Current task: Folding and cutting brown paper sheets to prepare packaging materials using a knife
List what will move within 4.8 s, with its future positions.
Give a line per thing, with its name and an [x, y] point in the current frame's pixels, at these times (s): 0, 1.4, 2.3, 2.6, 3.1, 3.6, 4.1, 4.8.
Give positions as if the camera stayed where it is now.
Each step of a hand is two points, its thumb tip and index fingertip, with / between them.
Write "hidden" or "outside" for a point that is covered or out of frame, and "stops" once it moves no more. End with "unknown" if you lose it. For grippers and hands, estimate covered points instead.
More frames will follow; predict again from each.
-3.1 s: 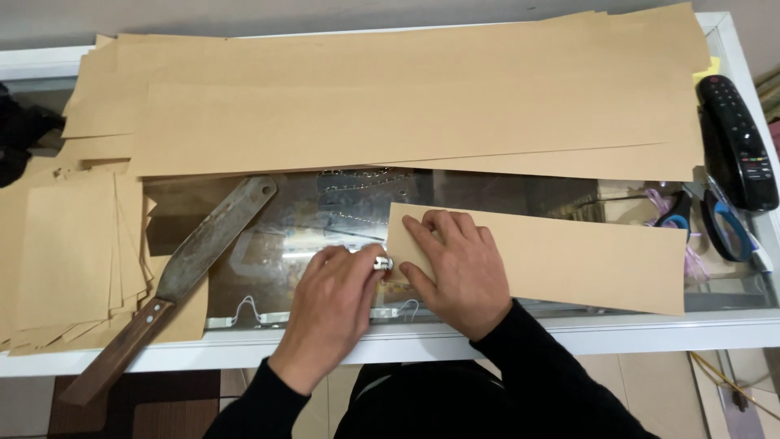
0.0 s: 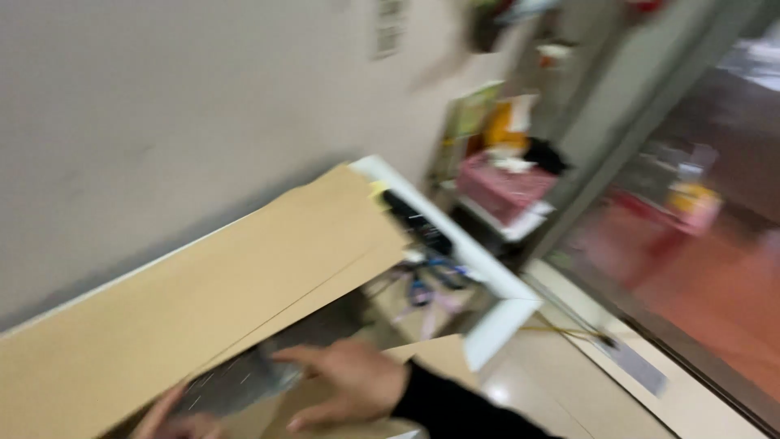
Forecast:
large knife with wooden handle: hidden outside outside outside [216, 396] [197, 417] [229, 394] [223, 405]
folded brown paper strip: [396, 384] [354, 342] [366, 345] [360, 354] [343, 367] [370, 352] [347, 371] [363, 364]
left hand: outside/[183, 387] outside outside outside [229, 427]/[190, 408] outside [240, 421]/[207, 398] outside/[190, 417]
right hand: [298, 418]/[279, 360] [346, 311]/[345, 326] [365, 317]/[372, 333] [355, 327]/[368, 339] [340, 350]/[341, 362] [368, 332]/[364, 343] [341, 355]/[343, 369] [361, 349]/[366, 364]

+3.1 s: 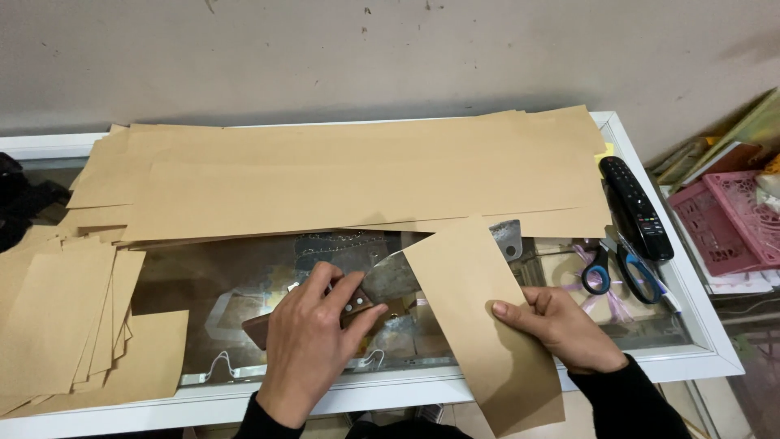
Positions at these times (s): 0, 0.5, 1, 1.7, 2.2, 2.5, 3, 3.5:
large knife with wooden handle: [390, 280] [365, 288] [399, 287] [388, 293] [393, 291] [381, 291] [402, 292] [253, 247]
folded brown paper strip: [487, 323] [516, 325] [490, 328] [505, 332] [497, 336] [507, 341] [494, 345] [513, 320]
left hand: [383, 311]/[360, 277] [349, 320]/[328, 286] [391, 312]/[373, 276] [372, 321]/[355, 283] [379, 319]/[363, 279] [362, 326]/[344, 284] [388, 321]/[372, 280] [253, 287]/[220, 269]
right hand: [495, 307]/[484, 317] [527, 306]/[510, 313] [494, 311]/[484, 325] [511, 318]/[507, 333] [507, 329]/[515, 347] [517, 334]/[527, 354] [509, 345]/[513, 361] [511, 304]/[504, 305]

